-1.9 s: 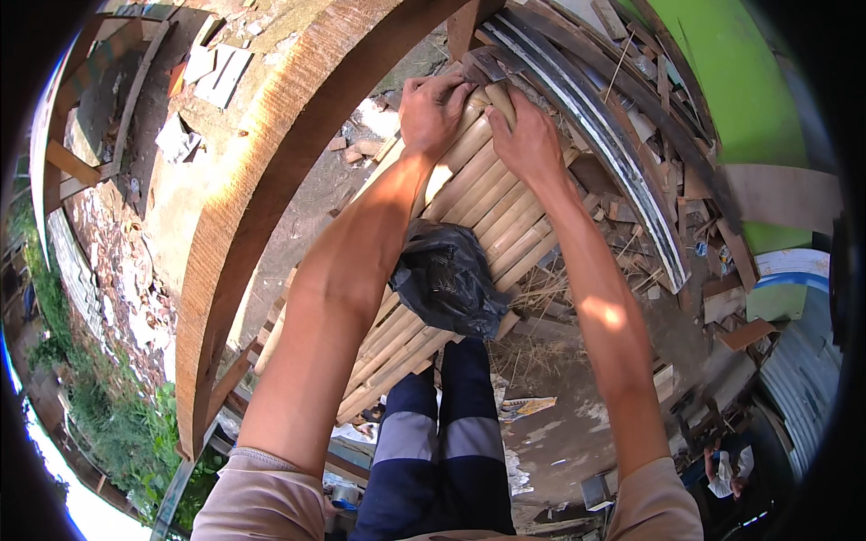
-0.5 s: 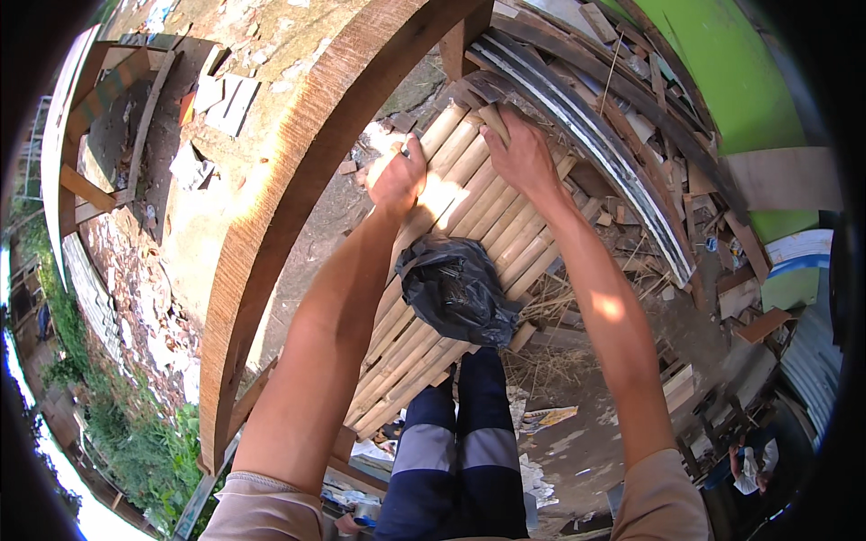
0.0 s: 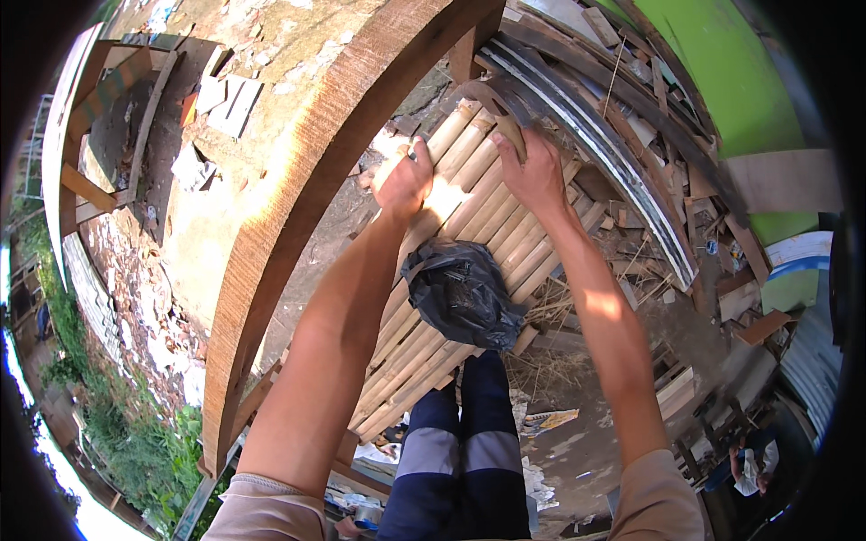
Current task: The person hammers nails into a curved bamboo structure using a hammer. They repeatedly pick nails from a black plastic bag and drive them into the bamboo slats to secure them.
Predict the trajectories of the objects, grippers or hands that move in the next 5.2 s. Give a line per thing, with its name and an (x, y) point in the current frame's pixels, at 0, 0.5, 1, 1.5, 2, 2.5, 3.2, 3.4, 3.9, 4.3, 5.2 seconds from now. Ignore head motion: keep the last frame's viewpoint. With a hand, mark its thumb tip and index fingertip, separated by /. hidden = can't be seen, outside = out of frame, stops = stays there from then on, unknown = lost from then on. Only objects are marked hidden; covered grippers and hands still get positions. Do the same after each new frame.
claw hammer with wooden handle: (510, 131) (501, 128) (516, 149) (496, 130) (492, 128) (488, 124) (539, 199) (535, 194) (538, 192) (537, 190) (540, 185)
black plastic bag of nails: (460, 293) (460, 293) (460, 293) (460, 293) (460, 293) (460, 293) (460, 293) (460, 293) (460, 293) (460, 293) (454, 269)
left hand: (421, 141)/(407, 148) (420, 140)/(407, 149) (421, 139)/(407, 147) (420, 139)/(408, 149) (421, 138)/(406, 149) (420, 137)/(407, 146) (422, 170)/(401, 152) (421, 169)/(402, 159) (422, 169)/(402, 159) (418, 192)/(401, 178) (432, 226)/(428, 218)
right hand: (494, 133)/(505, 118) (493, 142)/(504, 116) (499, 146)/(512, 128) (492, 137)/(503, 116) (486, 138)/(498, 115) (484, 132)/(494, 115) (513, 198)/(524, 199) (511, 193)/(523, 197) (514, 191)/(523, 198) (514, 189)/(525, 195) (516, 186)/(526, 189)

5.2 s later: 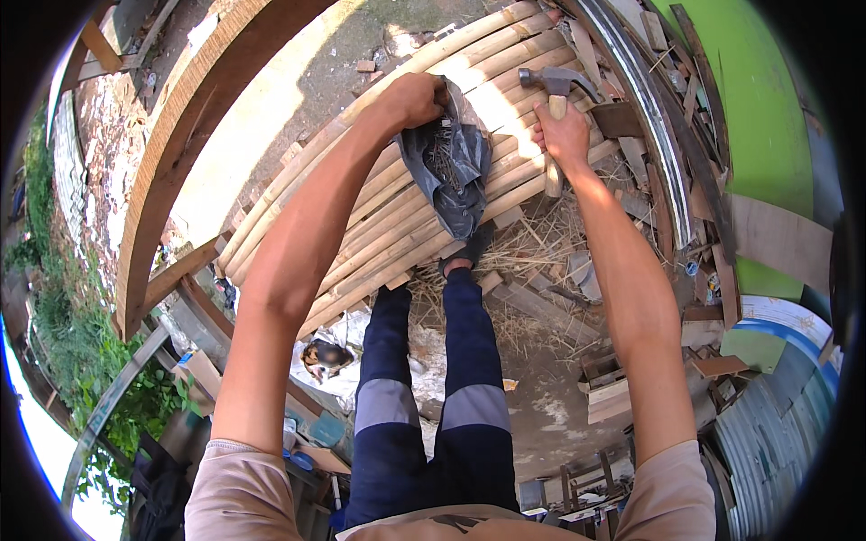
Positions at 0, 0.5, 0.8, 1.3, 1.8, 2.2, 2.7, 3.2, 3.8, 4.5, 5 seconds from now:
left hand: (440, 110)/(437, 104) (402, 129)/(417, 116) (395, 151)/(412, 141) (432, 189)/(429, 180) (425, 185)/(414, 181) (413, 181)/(407, 180) (414, 187)/(410, 176) (412, 188)/(408, 179) (415, 192)/(414, 187) (423, 180)/(413, 176) (420, 170)/(411, 172)

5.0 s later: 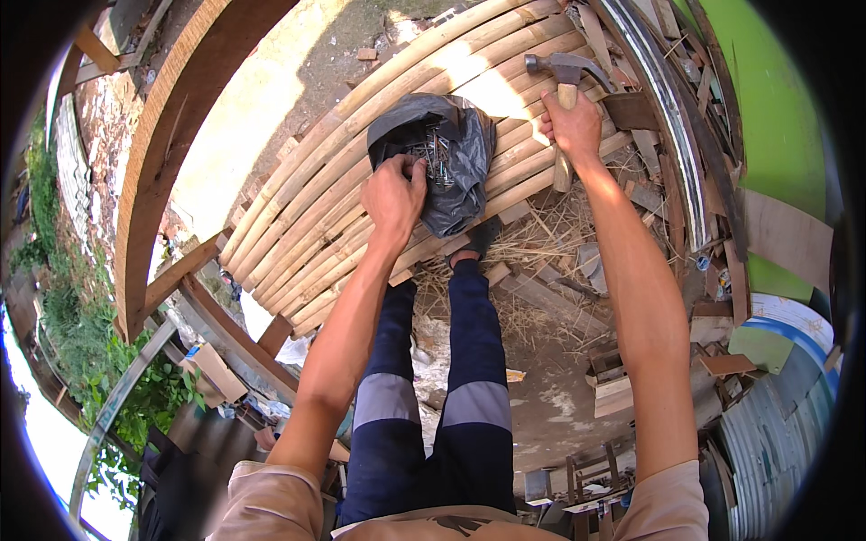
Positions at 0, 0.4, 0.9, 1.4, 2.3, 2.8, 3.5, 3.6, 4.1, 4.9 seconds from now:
claw hammer with wooden handle: (567, 101) (566, 101) (563, 104) (558, 109) (554, 110) (554, 110) (571, 46) (572, 39) (562, 38) (564, 39)
small metal nail: hidden (393, 163) (476, 80) (511, 1) (518, 11) (518, 14) (530, 12) stops
left hand: (420, 163)/(411, 164) (406, 157)/(408, 154) (480, 76)/(477, 66) (515, 3)/outside (518, 13)/(514, 10) (520, 16)/(517, 12) (525, 20)/(526, 12) stops
right hand: (542, 93)/(550, 102) (541, 92)/(549, 103) (540, 93)/(546, 106) (537, 96)/(540, 107) (536, 99)/(538, 109) (536, 98)/(539, 111) (554, 37)/(576, 29) (553, 31)/(575, 25) (549, 31)/(566, 30) (548, 30)/(566, 29)

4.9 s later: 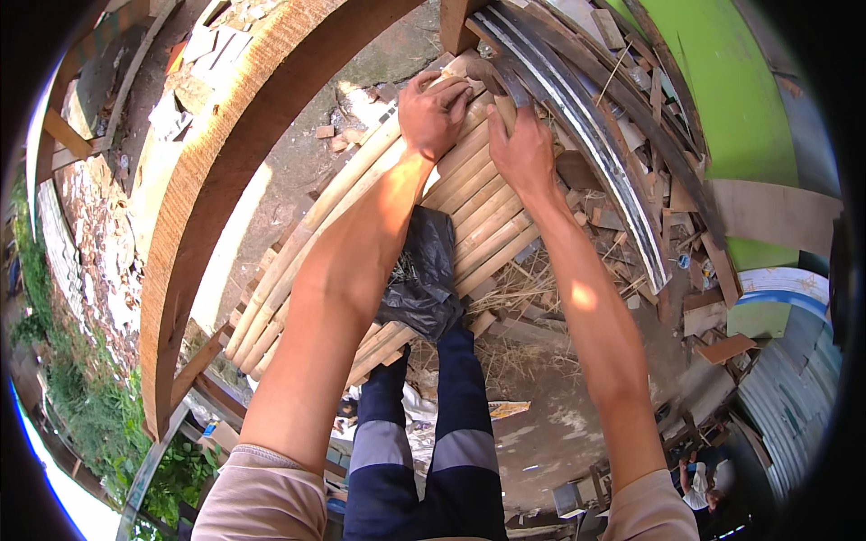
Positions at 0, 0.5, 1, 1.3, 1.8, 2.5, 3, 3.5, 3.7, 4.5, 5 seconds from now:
claw hammer with wooden handle: (505, 112) (500, 110) (505, 189) (501, 193) (515, 189) (515, 152) (508, 114) (501, 121) (503, 117) (489, 111) (492, 109)
left hand: (466, 93)/(465, 86) (466, 92)/(463, 84) (451, 96)/(445, 80) (433, 133)/(424, 114) (433, 134)/(427, 115) (432, 132)/(435, 112) (433, 133)/(442, 109) (434, 133)/(444, 108) unknown
right hand: (487, 109)/(505, 99) (486, 110)/(503, 99) (486, 177)/(508, 162) (483, 180)/(505, 167) (493, 181)/(509, 175) (494, 141)/(515, 123) (488, 106)/(508, 84) (485, 108)/(503, 88) (485, 109)/(505, 84) (477, 110)/(496, 100) (482, 113)/(500, 106)

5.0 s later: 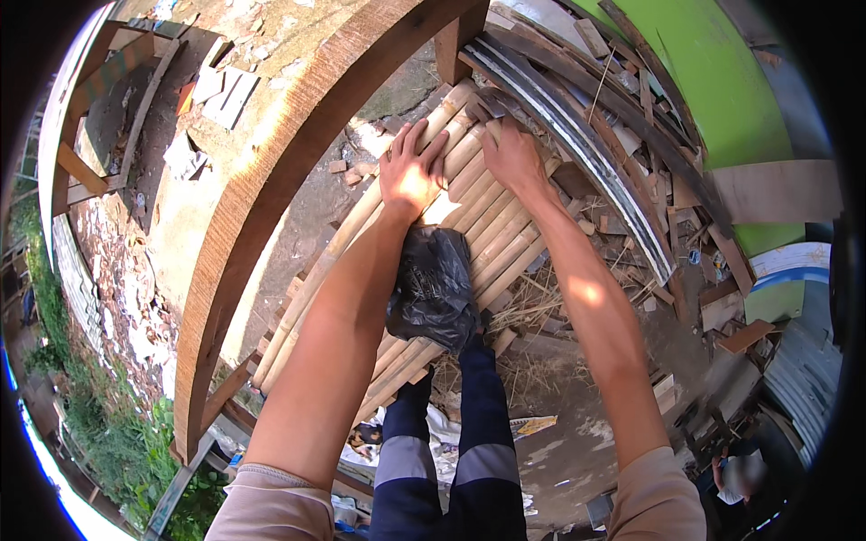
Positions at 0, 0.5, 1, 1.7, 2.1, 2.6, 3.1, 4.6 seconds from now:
claw hammer with wooden handle: (495, 131) (489, 133) (516, 208) (513, 204) (513, 203) (512, 204) (509, 204) (499, 212)
left hand: (445, 159)/(450, 134) (442, 156)/(447, 134) (444, 154)/(445, 132) (424, 299)/(416, 294) (420, 282)/(411, 279) (418, 280)/(412, 279) (426, 260)/(420, 259) (510, 99)/(516, 81)
right hand: (487, 136)/(502, 128) (483, 136)/(500, 124) (488, 195)/(502, 205) (488, 196)/(497, 205) (489, 195)/(498, 204) (487, 195)/(496, 207) (488, 197)/(493, 203) (480, 201)/(485, 208)

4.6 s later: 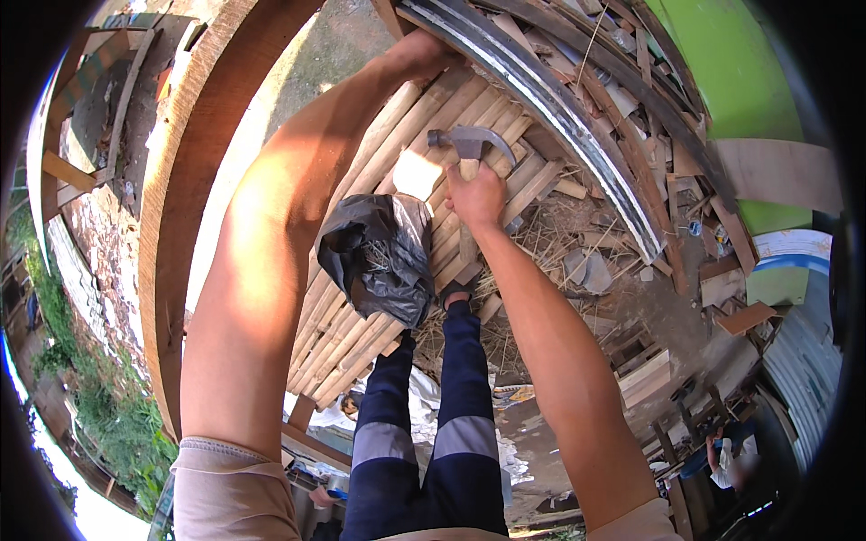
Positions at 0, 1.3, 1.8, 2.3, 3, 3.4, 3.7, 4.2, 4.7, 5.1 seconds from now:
small metal nail: hidden (415, 74) (409, 120) (407, 135) (440, 75) (443, 79) stops
left hand: (476, 56)/(484, 37) (416, 81)/(415, 69) (412, 122)/(411, 120) (399, 133)/(409, 127) (442, 79)/(436, 72) (442, 87)/(437, 79) stops

